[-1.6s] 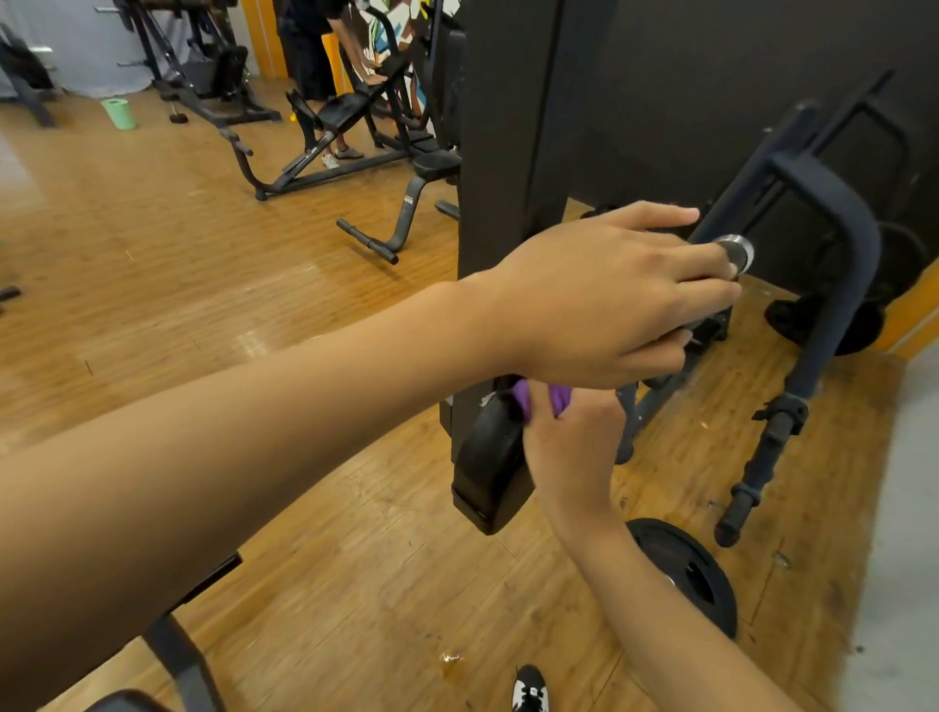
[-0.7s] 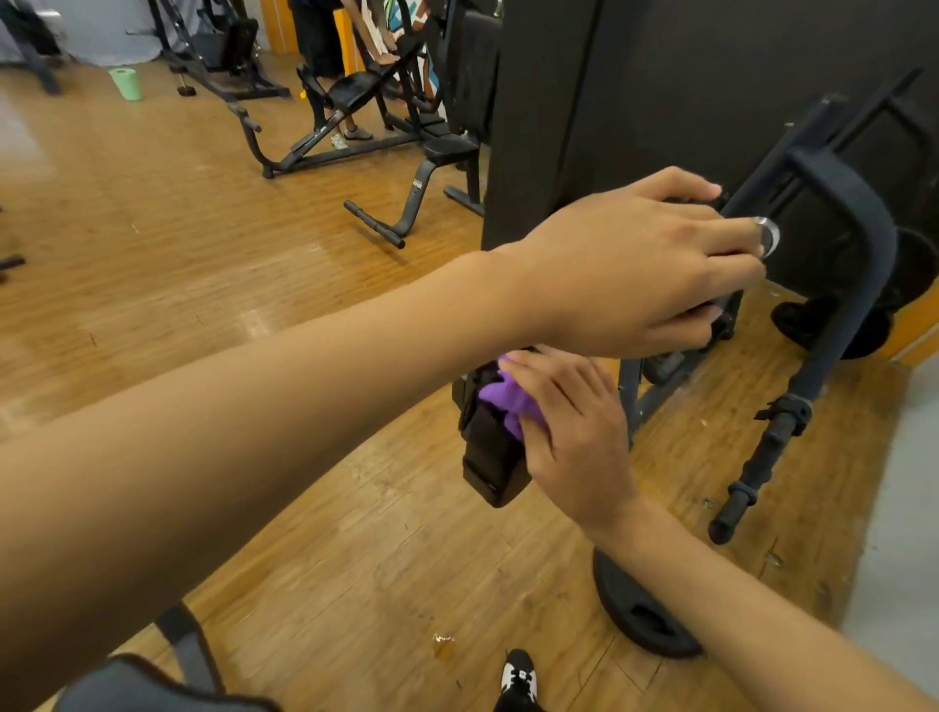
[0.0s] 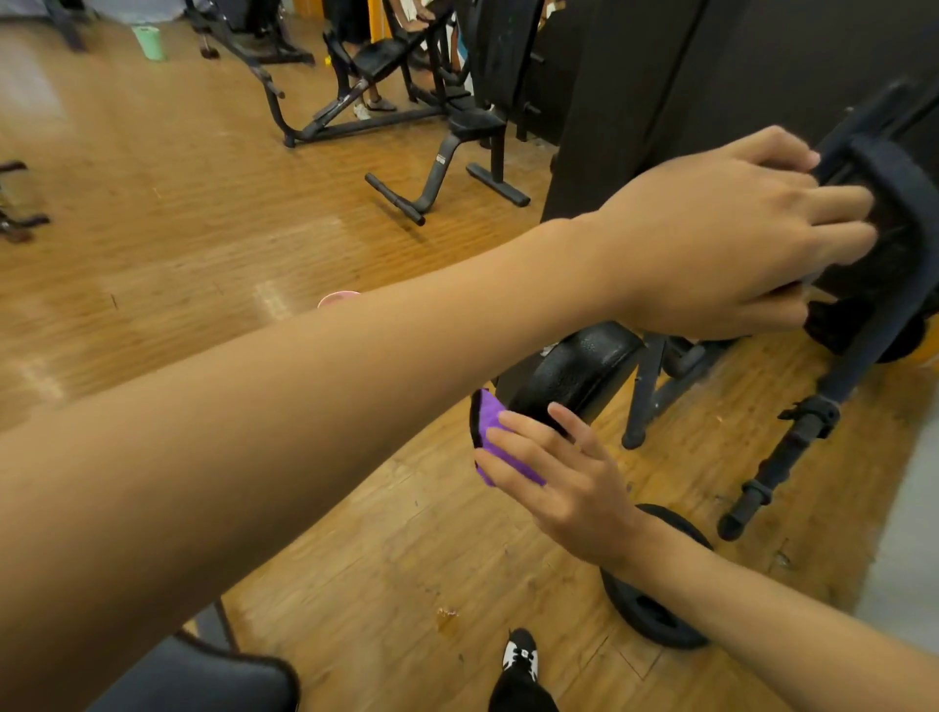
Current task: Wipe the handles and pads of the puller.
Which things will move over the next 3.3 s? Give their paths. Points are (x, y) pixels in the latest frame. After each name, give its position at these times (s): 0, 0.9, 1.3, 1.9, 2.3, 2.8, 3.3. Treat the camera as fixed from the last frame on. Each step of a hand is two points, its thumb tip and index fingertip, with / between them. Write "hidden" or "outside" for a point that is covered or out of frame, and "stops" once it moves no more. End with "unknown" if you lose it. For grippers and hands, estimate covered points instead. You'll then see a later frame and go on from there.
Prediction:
purple cleaning cloth: (502, 439) (520, 417) (590, 356) (584, 370) (524, 416) (499, 433) (502, 432)
right hand: (513, 453)/(494, 447) (523, 438)/(500, 424) (592, 359)/(597, 321) (575, 361)/(585, 326) (522, 418)/(518, 387) (519, 445)/(503, 430) (534, 460)/(521, 453)

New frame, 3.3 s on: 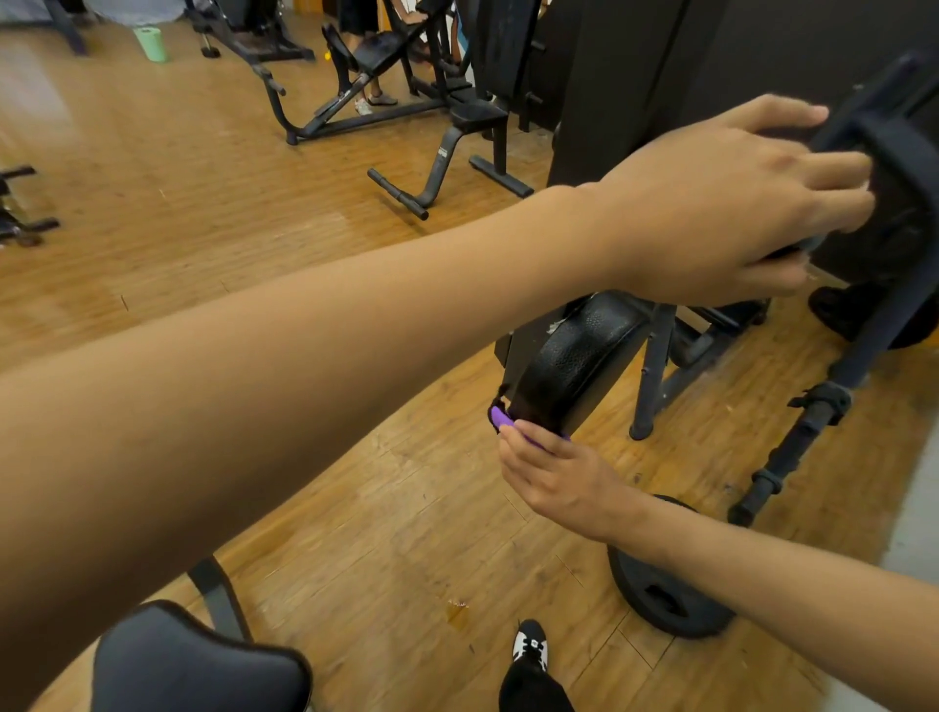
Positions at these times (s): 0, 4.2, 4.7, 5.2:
purple cleaning cloth: (505, 421) hidden hidden (576, 402)
left hand: (799, 258)/(823, 231) (817, 275)/(811, 256) (813, 269)/(805, 250) (798, 284)/(888, 223)

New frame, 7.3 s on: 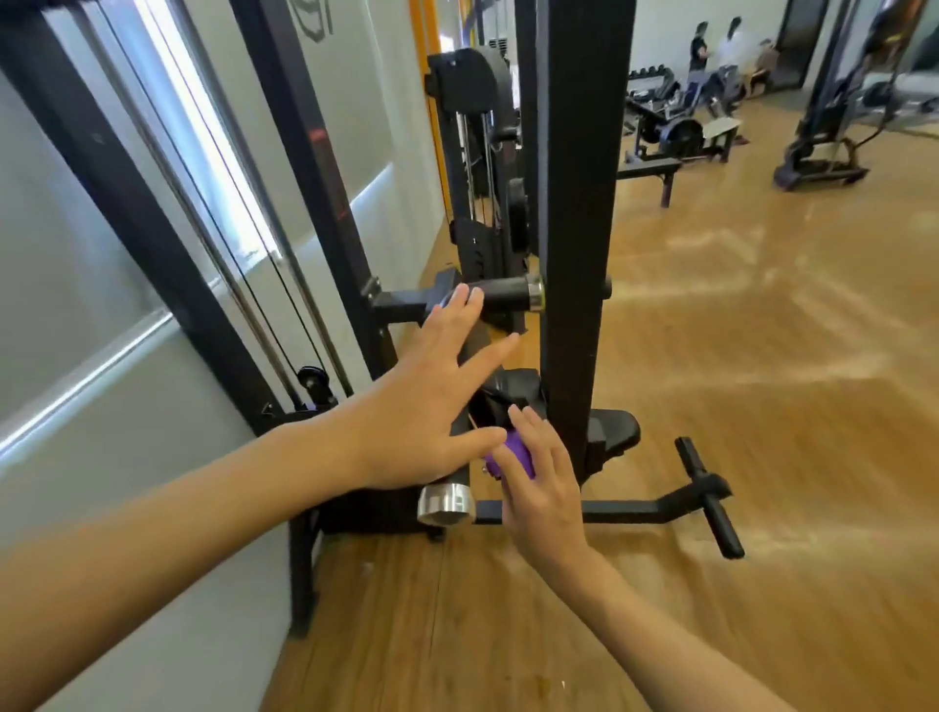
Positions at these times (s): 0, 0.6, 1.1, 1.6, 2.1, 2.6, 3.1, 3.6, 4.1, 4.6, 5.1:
purple cleaning cloth: (512, 455) (508, 393) (507, 395) (523, 415) (522, 412) (522, 409) (535, 413) (556, 442) (534, 434) (539, 427) (572, 457)
left hand: (515, 429)/(523, 322) (497, 370)/(512, 295) (514, 382)/(531, 288) (562, 432)/(570, 305) (574, 441)/(583, 333) (559, 434)/(553, 357) (557, 417)/(553, 373) (598, 444)/(585, 390) (607, 456)/(587, 413) (608, 463)/(595, 408) (594, 452)/(589, 423)
right hand: (505, 461)/(498, 425) (478, 414)/(486, 385) (493, 424)/(502, 383) (510, 451)/(519, 414) (495, 419)/(505, 409) (501, 442)/(511, 415) (499, 463)/(508, 424) (522, 488)/(528, 452) (506, 445)/(519, 432) (504, 462)/(512, 423) (542, 508)/(546, 461)

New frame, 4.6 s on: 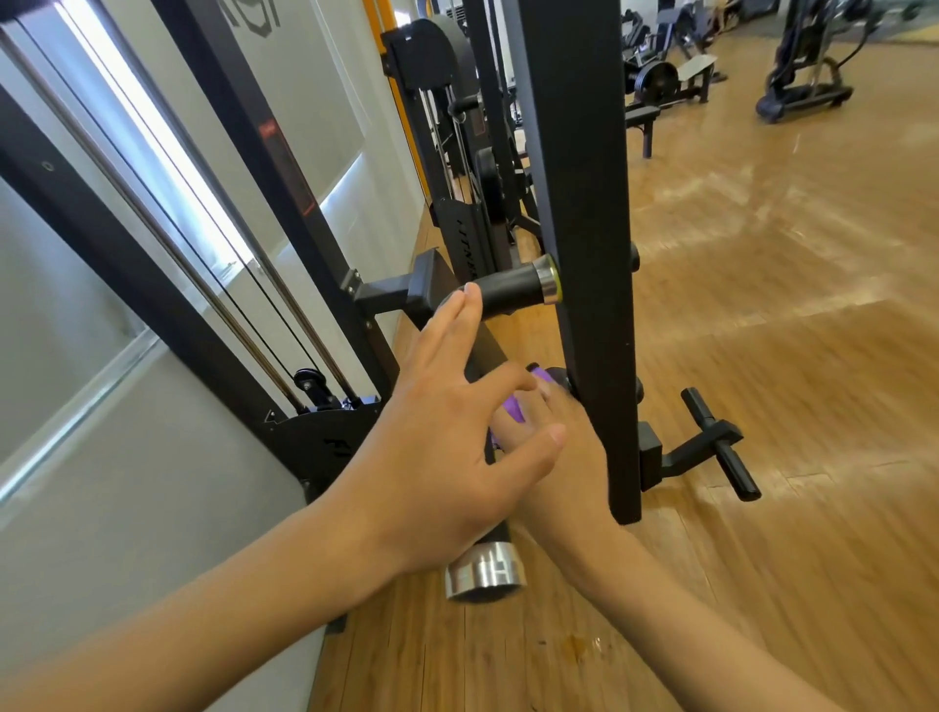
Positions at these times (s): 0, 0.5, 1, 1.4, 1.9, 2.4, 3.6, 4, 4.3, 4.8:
purple cleaning cloth: (524, 396) (559, 421) (538, 405) (555, 417) (547, 411) (581, 550) (553, 507) (524, 427) (498, 370) (519, 397)
left hand: (568, 420)/(563, 367) (555, 411)/(558, 384) (562, 414)/(568, 391) (569, 431)/(572, 398) (577, 426)/(584, 412) (569, 446)/(573, 430) (524, 422)/(525, 414) (506, 391)/(510, 373) (495, 368)/(503, 352) (504, 392)/(516, 381)
right hand: (492, 436)/(495, 396) (534, 476)/(533, 429) (516, 446)/(521, 410) (532, 465)/(532, 422) (523, 438)/(528, 398) (563, 542)/(561, 510) (535, 505)/(535, 481) (503, 449)/(498, 412) (471, 404)/(477, 365) (492, 444)/(494, 405)

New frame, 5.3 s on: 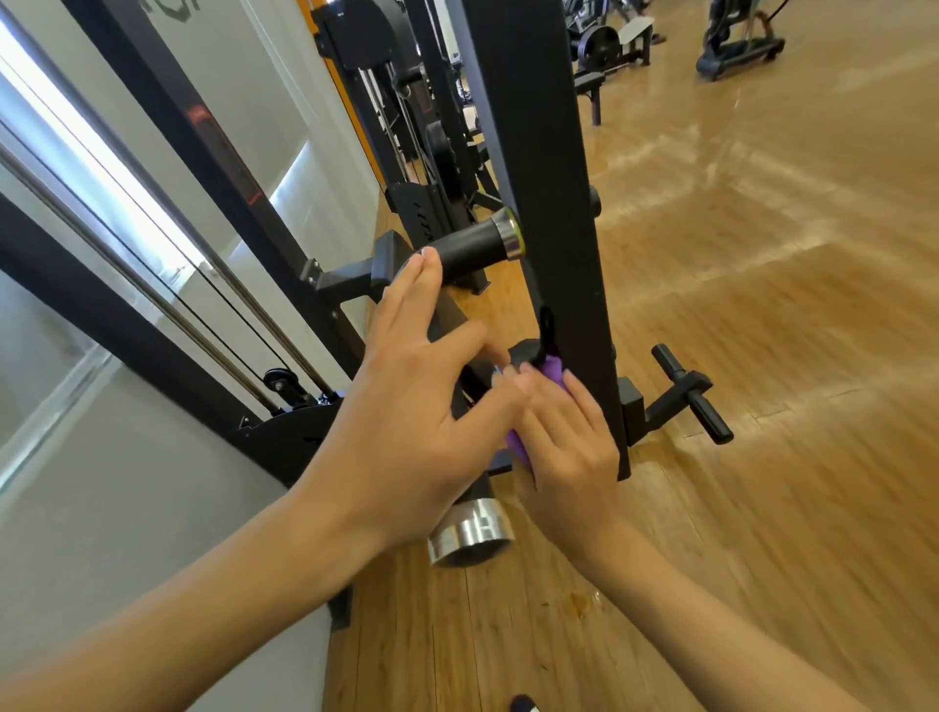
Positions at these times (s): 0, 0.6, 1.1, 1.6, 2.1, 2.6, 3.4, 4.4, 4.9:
purple cleaning cloth: (537, 399) (561, 484) (547, 427) (571, 488) (529, 432) (484, 357) (462, 354) (491, 364) (548, 483)
left hand: (535, 368)/(534, 364) (551, 392)/(540, 382) (556, 387)/(555, 342) (558, 393)/(554, 314) (524, 361)/(527, 308) (494, 338)/(499, 284) (492, 345)/(501, 300) (567, 391)/(553, 352) (567, 402)/(539, 371)
right hand: (511, 407)/(509, 370) (544, 482)/(547, 447) (542, 430)/(562, 386) (551, 490)/(563, 456) (534, 435)/(529, 396) (458, 355)/(460, 322) (468, 374)/(469, 342) (466, 375)/(472, 347) (549, 474)/(563, 441)

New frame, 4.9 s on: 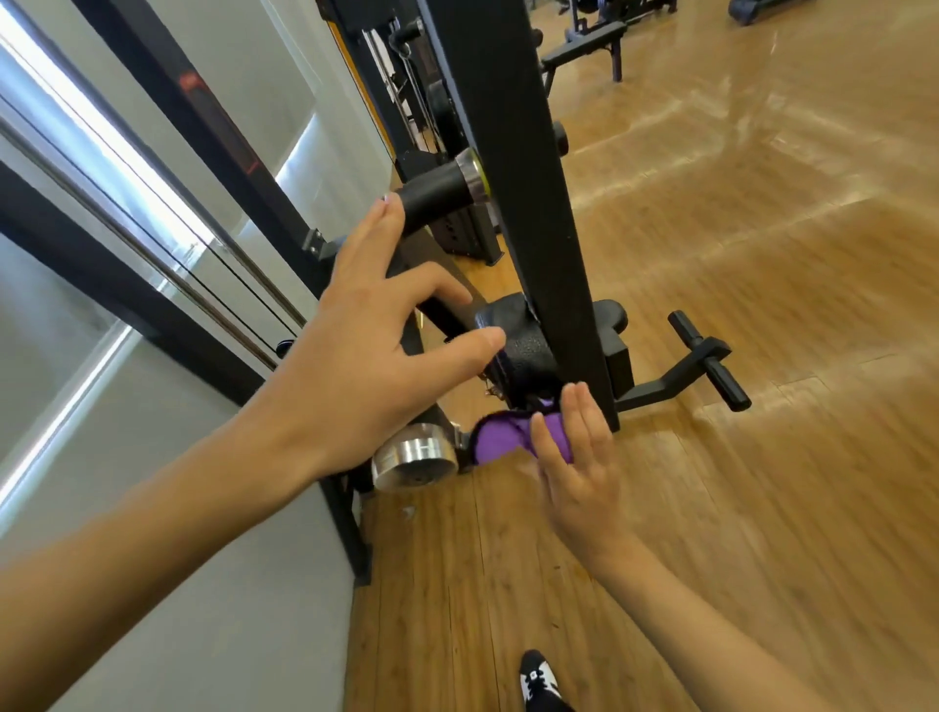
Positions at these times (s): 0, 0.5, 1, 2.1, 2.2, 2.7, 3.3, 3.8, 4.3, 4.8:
purple cleaning cloth: (525, 436) (502, 404) (458, 331) (505, 308) (489, 328) (465, 364) (498, 398) (497, 382) (502, 304) (505, 317)
left hand: (501, 333)/(492, 313) (485, 315)/(484, 295) (444, 292)/(445, 260) (439, 294)/(473, 252) (440, 297)/(477, 266) (444, 304)/(474, 278) (443, 305)/(474, 274) (450, 305)/(476, 273) (413, 288)/(426, 252) (420, 289)/(381, 264)
right hand: (530, 429)/(536, 393) (508, 397)/(516, 365) (458, 353)/(448, 313) (421, 314)/(427, 287) (453, 344)/(454, 307) (490, 391)/(467, 354) (503, 414)/(501, 381) (468, 366)/(456, 332) (417, 305)/(420, 286) (477, 322)/(504, 296)

